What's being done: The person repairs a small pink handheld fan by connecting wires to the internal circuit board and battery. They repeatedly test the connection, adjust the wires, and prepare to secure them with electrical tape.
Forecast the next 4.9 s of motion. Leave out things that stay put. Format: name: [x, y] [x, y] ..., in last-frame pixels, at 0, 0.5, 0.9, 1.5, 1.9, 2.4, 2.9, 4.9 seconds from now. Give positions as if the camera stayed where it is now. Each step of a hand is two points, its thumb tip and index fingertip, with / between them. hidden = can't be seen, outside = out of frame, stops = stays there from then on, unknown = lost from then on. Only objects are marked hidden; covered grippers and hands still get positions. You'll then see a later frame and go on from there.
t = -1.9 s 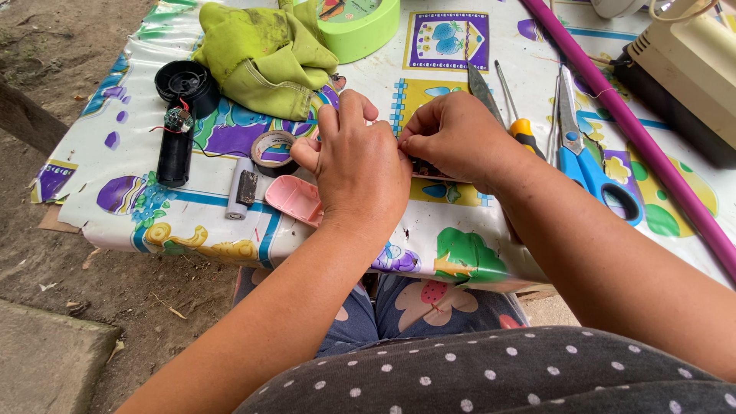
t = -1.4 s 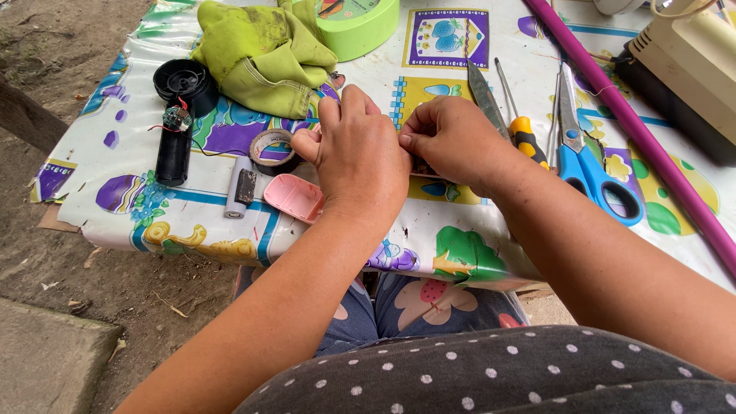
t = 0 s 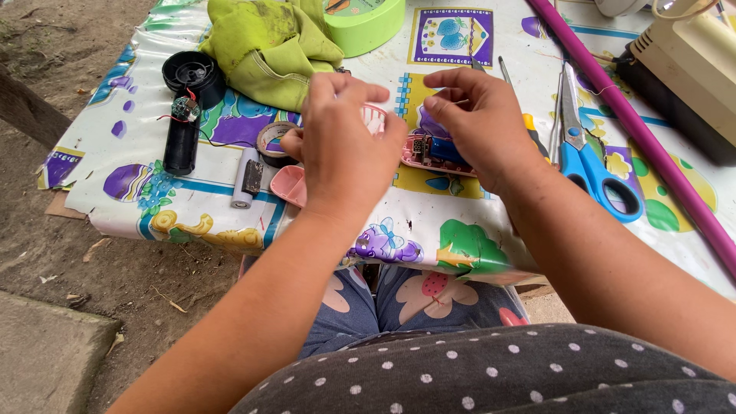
black electrical tape roll: [277, 143] [277, 143] [277, 143] [284, 133] [324, 88] [350, 92] hidden [300, 91]
left hand: [394, 124]/[383, 104] [231, 68]/[233, 52] [221, 153]/[219, 139] [301, 157]/[292, 148] [314, 110]/[309, 95] [357, 106]/[342, 100] [301, 113]/[287, 110] [301, 46]/[301, 31]
right hand: [426, 102]/[422, 83] [488, 69]/[477, 67] [552, 58]/[563, 76] [581, 46]/[551, 68] [421, 90]/[420, 84] [374, 100]/[384, 93] outside outside

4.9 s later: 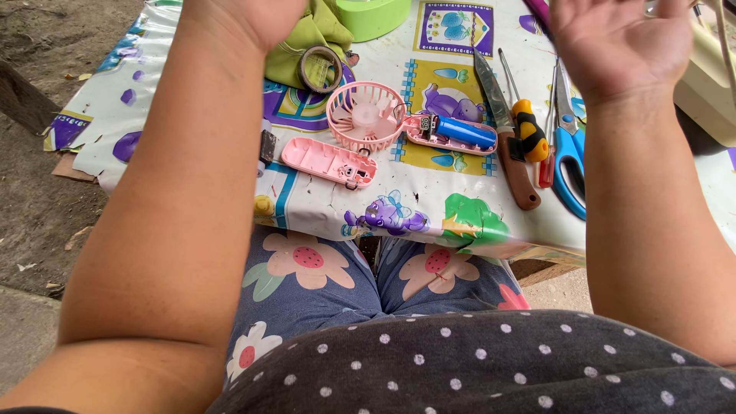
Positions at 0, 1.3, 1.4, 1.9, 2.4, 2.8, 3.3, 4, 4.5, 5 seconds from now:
black electrical tape roll: [321, 70] [394, 51] [394, 53] [409, 64] [396, 67] [412, 87] [383, 92] [337, 93] [327, 90] [344, 106]
blue-handled scissors: [566, 140] [566, 140] [566, 140] [566, 140] [566, 140] [566, 140] [566, 140] [600, 136] [611, 106] [529, 131]
left hand: [326, 26]/[327, 12] [388, 81]/[394, 63] [390, 79]/[394, 62] [395, 99]/[397, 71] [337, 91]/[362, 64] [456, 88]/[428, 66] [381, 44]/[369, 49] [329, 57]/[323, 42] [328, 54]/[301, 20] [349, 82]/[356, 38]
right hand: outside [413, 23]/[414, 22] [421, 25]/[425, 22] [446, 12]/[449, 22] [448, 13]/[447, 30] [450, 35]/[453, 52] [528, 90]/[515, 74] [617, 171]/[636, 142] [638, 188]/[607, 148] [592, 193]/[537, 149]

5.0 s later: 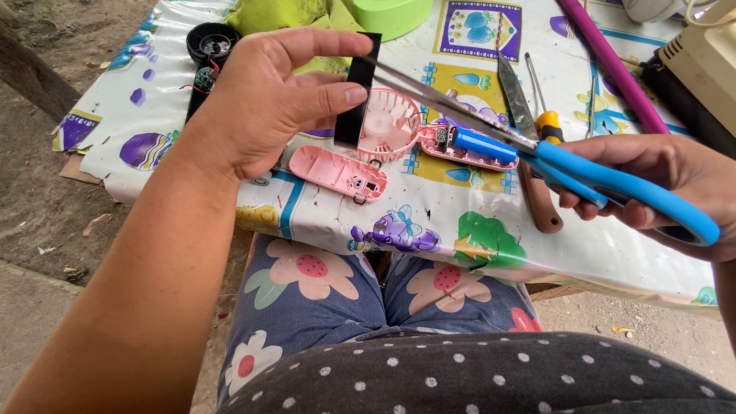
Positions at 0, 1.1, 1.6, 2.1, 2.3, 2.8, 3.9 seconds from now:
black electrical tape roll: [351, 117] [352, 136] [336, 137] [347, 157] [349, 159] [350, 162] [350, 165]
left hand: [356, 97]/[365, 49] [356, 115]/[376, 69] [338, 117]/[356, 64] [347, 137]/[373, 83] [347, 141]/[375, 85] [348, 146]/[378, 86] [345, 150]/[379, 86]
right hand: [618, 218]/[557, 165] [618, 210]/[564, 173] [642, 218]/[579, 175] [630, 210]/[570, 173] [630, 211]/[570, 175] [637, 208]/[575, 178] [659, 204]/[587, 177]

